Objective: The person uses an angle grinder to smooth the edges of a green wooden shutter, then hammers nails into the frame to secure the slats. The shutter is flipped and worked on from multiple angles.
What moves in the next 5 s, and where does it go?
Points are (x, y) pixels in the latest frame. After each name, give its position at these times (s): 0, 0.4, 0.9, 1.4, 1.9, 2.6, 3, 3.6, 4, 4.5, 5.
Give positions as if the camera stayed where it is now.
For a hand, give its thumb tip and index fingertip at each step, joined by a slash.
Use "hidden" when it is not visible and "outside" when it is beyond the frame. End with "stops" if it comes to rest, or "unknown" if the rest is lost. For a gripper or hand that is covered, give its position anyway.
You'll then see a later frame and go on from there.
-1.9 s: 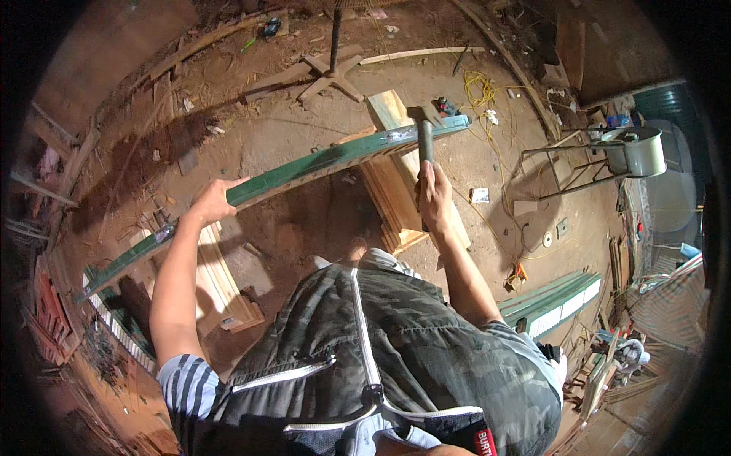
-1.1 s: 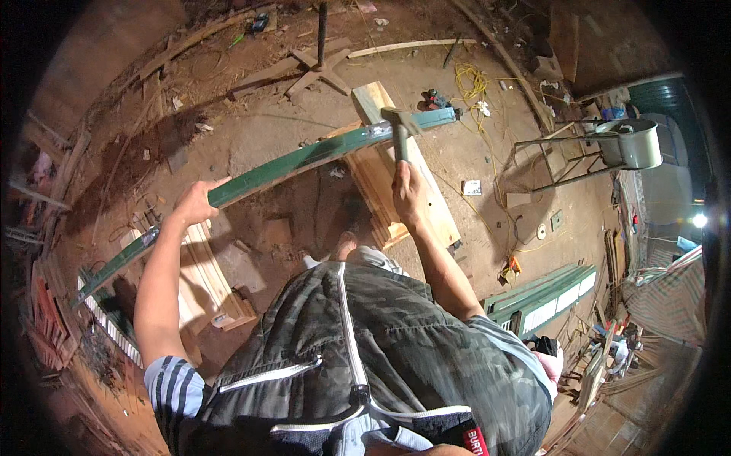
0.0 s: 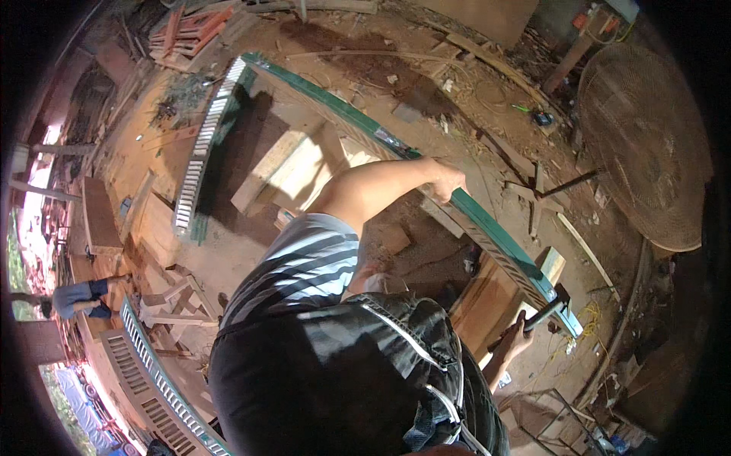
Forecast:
green louvered wooden shutter: (402, 154) (407, 155) (409, 160) (402, 157) (403, 170) (398, 155) stops
claw hammer: (539, 317) (537, 291) (541, 264) (543, 267) stops
left hand: (441, 200)/(470, 203) (447, 198)/(470, 202) (449, 202)/(465, 205) (393, 146)/(388, 120) (398, 140)/(403, 125) (341, 108)/(322, 97) (342, 105)/(322, 104) stops
right hand: (525, 312)/(520, 327) (525, 289)/(522, 294) (530, 251)/(534, 257) (527, 260)/(533, 266) stops

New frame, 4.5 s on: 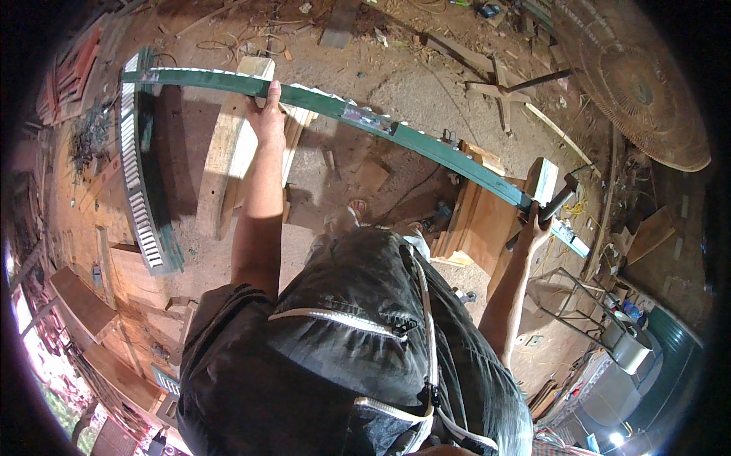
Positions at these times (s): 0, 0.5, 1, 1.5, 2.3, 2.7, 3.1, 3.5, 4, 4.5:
green louvered wooden shutter: (375, 123) (375, 122) (374, 122) (375, 121) (377, 122) (376, 122) (376, 121) (376, 121) (386, 119) (395, 114)
left hand: (277, 82)/(248, 84) (277, 81)/(247, 86) (276, 83)/(247, 85) (277, 82)/(248, 84) (277, 81)/(249, 82) (276, 83)/(246, 85) (277, 83)/(243, 87) (278, 81)/(247, 83) (287, 84)/(251, 86) (292, 85)/(251, 89)

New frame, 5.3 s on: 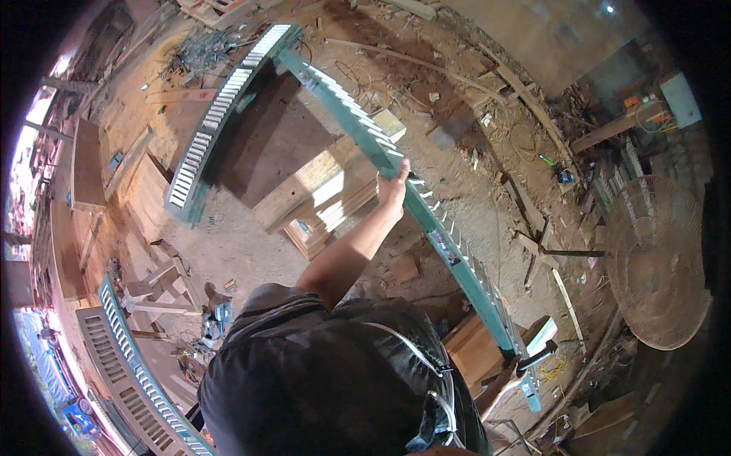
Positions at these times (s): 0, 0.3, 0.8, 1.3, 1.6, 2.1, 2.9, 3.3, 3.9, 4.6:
green louvered wooden shutter: (440, 236) (417, 224) (412, 237) (408, 235) (420, 242) (478, 307) stops
claw hammer: (532, 360) (510, 370) (488, 372) (391, 388) (334, 389) (293, 367) (357, 367) stops
corded angle grinder: hidden hidden hidden hidden hidden hidden (475, 290) (477, 283) (461, 290) (335, 405)
left hand: (406, 160)/(397, 161) (376, 183)/(371, 193) (360, 208)/(363, 214) (355, 209)/(353, 220) (353, 194)/(347, 207) (342, 203)/(332, 215) (431, 292)/(443, 284) (471, 278)/(486, 278) (451, 281)/(459, 274) (301, 384)/(311, 379)
right hand: (525, 357)/(523, 361) (495, 374)/(491, 377) (476, 369)/(472, 378) (393, 391)/(390, 398) (330, 387)/(324, 391) (289, 365)/(284, 367) (334, 341)/(337, 346) (387, 336)/(394, 345) (388, 334)/(395, 344) (332, 396)/(333, 394)

